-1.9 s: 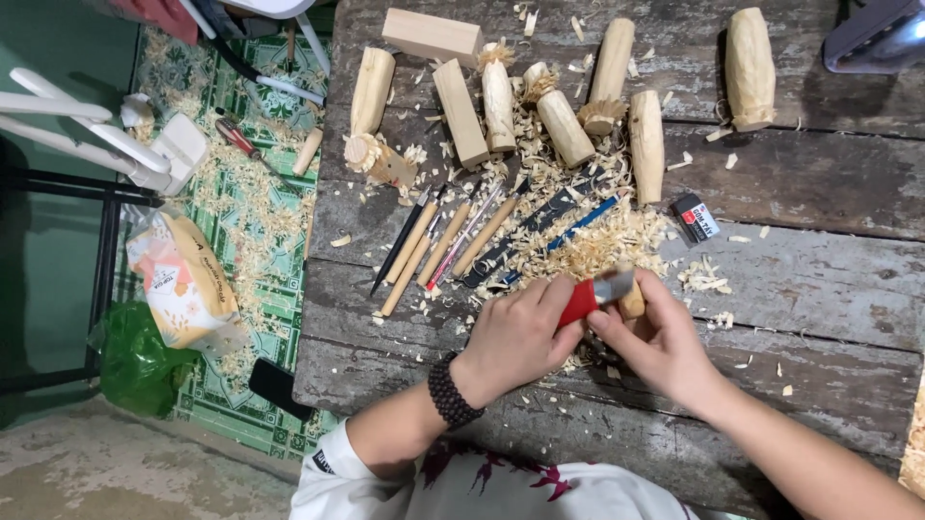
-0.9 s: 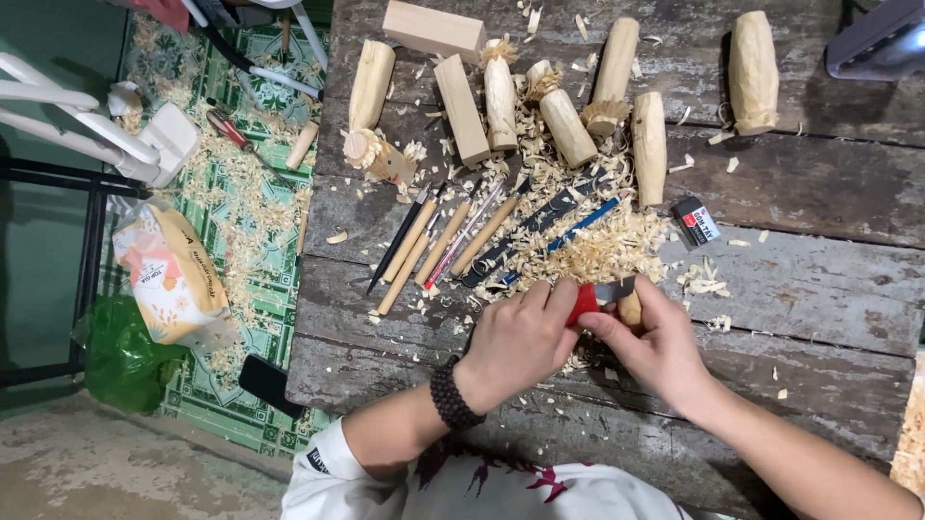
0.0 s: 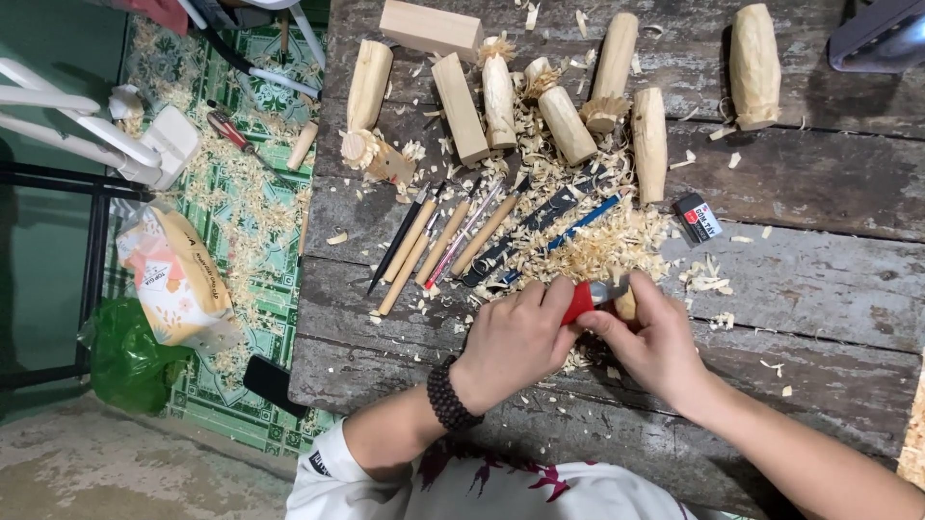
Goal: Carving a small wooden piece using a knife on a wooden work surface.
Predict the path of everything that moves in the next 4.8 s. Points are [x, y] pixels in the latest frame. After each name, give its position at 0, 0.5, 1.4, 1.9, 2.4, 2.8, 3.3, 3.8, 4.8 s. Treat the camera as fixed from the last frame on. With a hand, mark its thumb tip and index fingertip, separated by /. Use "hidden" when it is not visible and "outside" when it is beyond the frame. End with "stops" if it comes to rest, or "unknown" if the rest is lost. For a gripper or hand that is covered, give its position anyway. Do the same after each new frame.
left hand: [559, 322]/[559, 299] [559, 321]/[558, 297] [581, 329]/[568, 297] [568, 322]/[562, 295] [566, 333]/[566, 302] [565, 325]/[566, 292] [564, 314]/[564, 286] [559, 320]/[558, 289] [576, 330]/[570, 309]
right hand: [571, 317]/[602, 310] [572, 316]/[600, 313] [616, 316]/[605, 272] [585, 310]/[602, 309] [581, 333]/[593, 297] [581, 324]/[598, 310] [583, 311]/[597, 309] [578, 316]/[593, 303] [575, 335]/[603, 319]

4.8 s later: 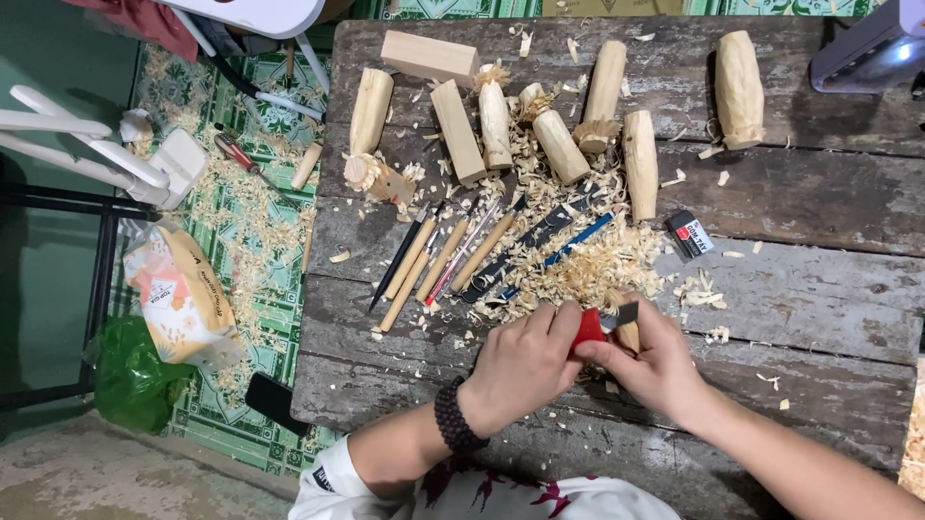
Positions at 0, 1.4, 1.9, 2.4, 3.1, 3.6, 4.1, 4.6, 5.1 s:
small whittled wooden piece: [627, 328] [631, 310] [625, 314] [628, 310] [630, 316] [626, 318] [631, 303] stops
left hand: [577, 342]/[571, 320] [577, 335]/[569, 304] [565, 340]/[564, 315] [571, 344]/[565, 311] [580, 333]/[561, 307] [566, 338]/[563, 316] [581, 335]/[565, 298] [580, 338]/[578, 295] [578, 337]/[580, 292]
right hand: [576, 346]/[603, 331] [580, 334]/[600, 311] [581, 340]/[601, 311] [583, 344]/[599, 297] [592, 329]/[604, 315] [579, 344]/[601, 317] [608, 329]/[601, 289] [603, 350]/[602, 289] [594, 343]/[604, 312]

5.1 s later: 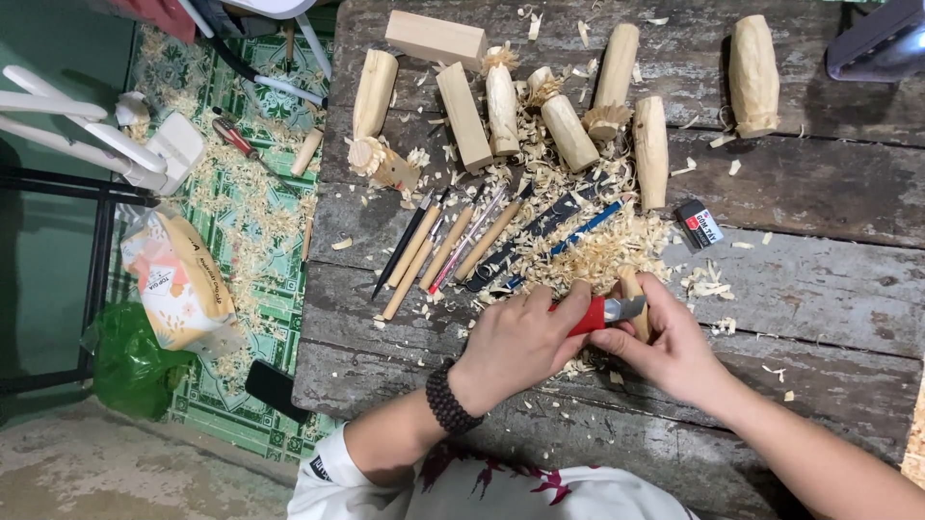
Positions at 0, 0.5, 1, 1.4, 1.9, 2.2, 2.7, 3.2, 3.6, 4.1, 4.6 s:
red-handled carving knife: [598, 312] [590, 295] [595, 315] [593, 305] [591, 305] [588, 302] [592, 317] [597, 313] [593, 295] [599, 316] [591, 298]
right hand: [596, 337]/[606, 306] [597, 319]/[613, 320] [602, 330]/[597, 286] [606, 306]/[608, 304] [604, 303]/[608, 313] [609, 299]/[613, 309] [596, 349]/[600, 275] [588, 333]/[605, 297] [587, 315]/[605, 311] [598, 336]/[606, 285] [589, 319]/[603, 286]

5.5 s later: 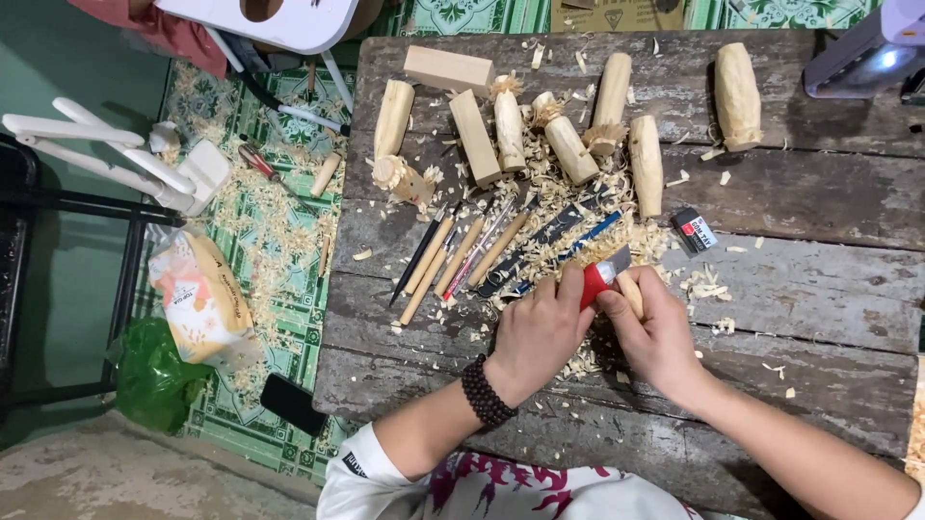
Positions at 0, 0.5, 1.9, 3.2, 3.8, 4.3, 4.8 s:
red-handled carving knife: [598, 276] [597, 309] [601, 306] [591, 290] [598, 311] [604, 319] [602, 298]
left hand: [587, 307]/[572, 271] [588, 327]/[580, 290] [585, 328]/[584, 286] [595, 316]/[578, 277] [591, 335]/[580, 299] [594, 341]/[587, 303] [590, 320]/[578, 282]
right hand: [599, 294]/[608, 296] [623, 317]/[610, 274] [587, 325]/[604, 293] [607, 306]/[610, 305] [614, 355]/[603, 295] [603, 355]/[606, 289] [591, 321]/[615, 318]

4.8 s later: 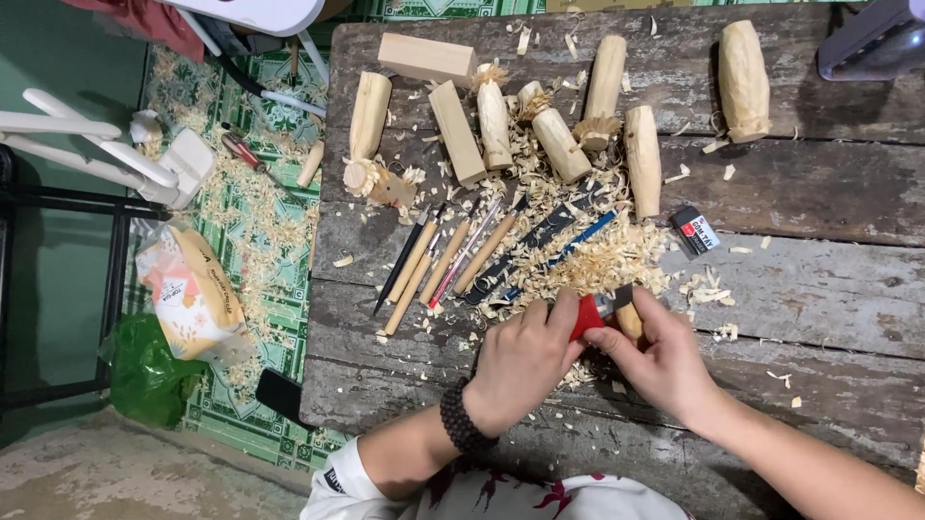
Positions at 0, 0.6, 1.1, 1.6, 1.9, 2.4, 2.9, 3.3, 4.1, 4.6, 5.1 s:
right hand: [582, 334]/[606, 331] [592, 326]/[614, 318] [594, 337]/[604, 309] [604, 336]/[598, 289] [589, 346]/[599, 298] [586, 332]/[608, 324] [587, 329]/[613, 325] [584, 328]/[613, 326] [587, 344]/[608, 308] [587, 344]/[604, 309] [593, 316]/[609, 315]

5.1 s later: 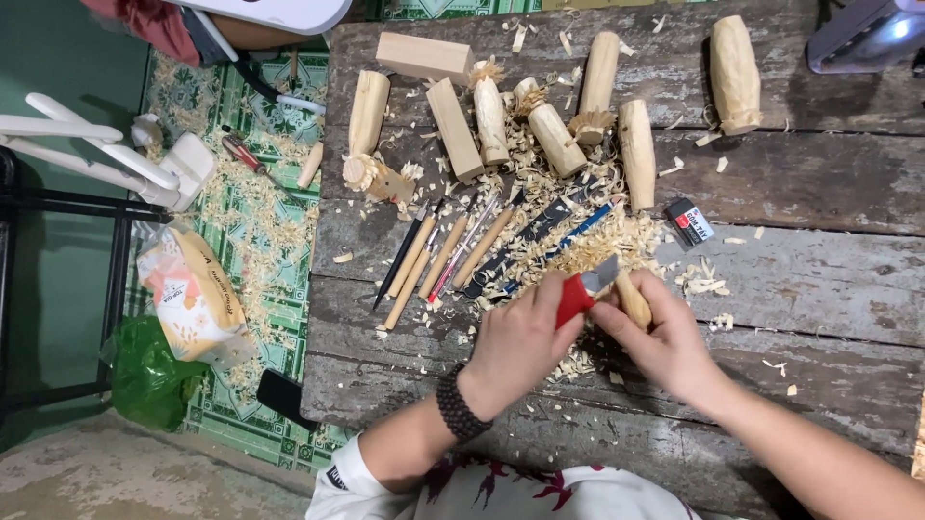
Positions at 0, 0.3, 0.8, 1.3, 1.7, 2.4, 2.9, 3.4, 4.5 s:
red-handled carving knife: [582, 287] [583, 301] [592, 308] [584, 299] [583, 302] [593, 316] [601, 328] [588, 317] [604, 341]
small whittled wooden piece: [632, 299] [641, 292] [636, 301] [636, 290] [634, 300] [640, 315] [636, 309] [643, 305] [648, 325]
left hand: [576, 317]/[560, 278] [584, 325]/[566, 286] [586, 331]/[574, 289] [576, 320]/[564, 276] [586, 323]/[567, 281] [587, 339]/[570, 294] [583, 350]/[575, 309] [585, 341]/[570, 299] [582, 360]/[577, 306]
right hand: [594, 306]/[609, 305] [629, 298]/[616, 285] [614, 333]/[605, 275] [640, 293]/[612, 277] [639, 296]/[608, 277] [620, 336]/[606, 306] [606, 349]/[611, 325] [641, 314]/[618, 307] [593, 381]/[631, 326]

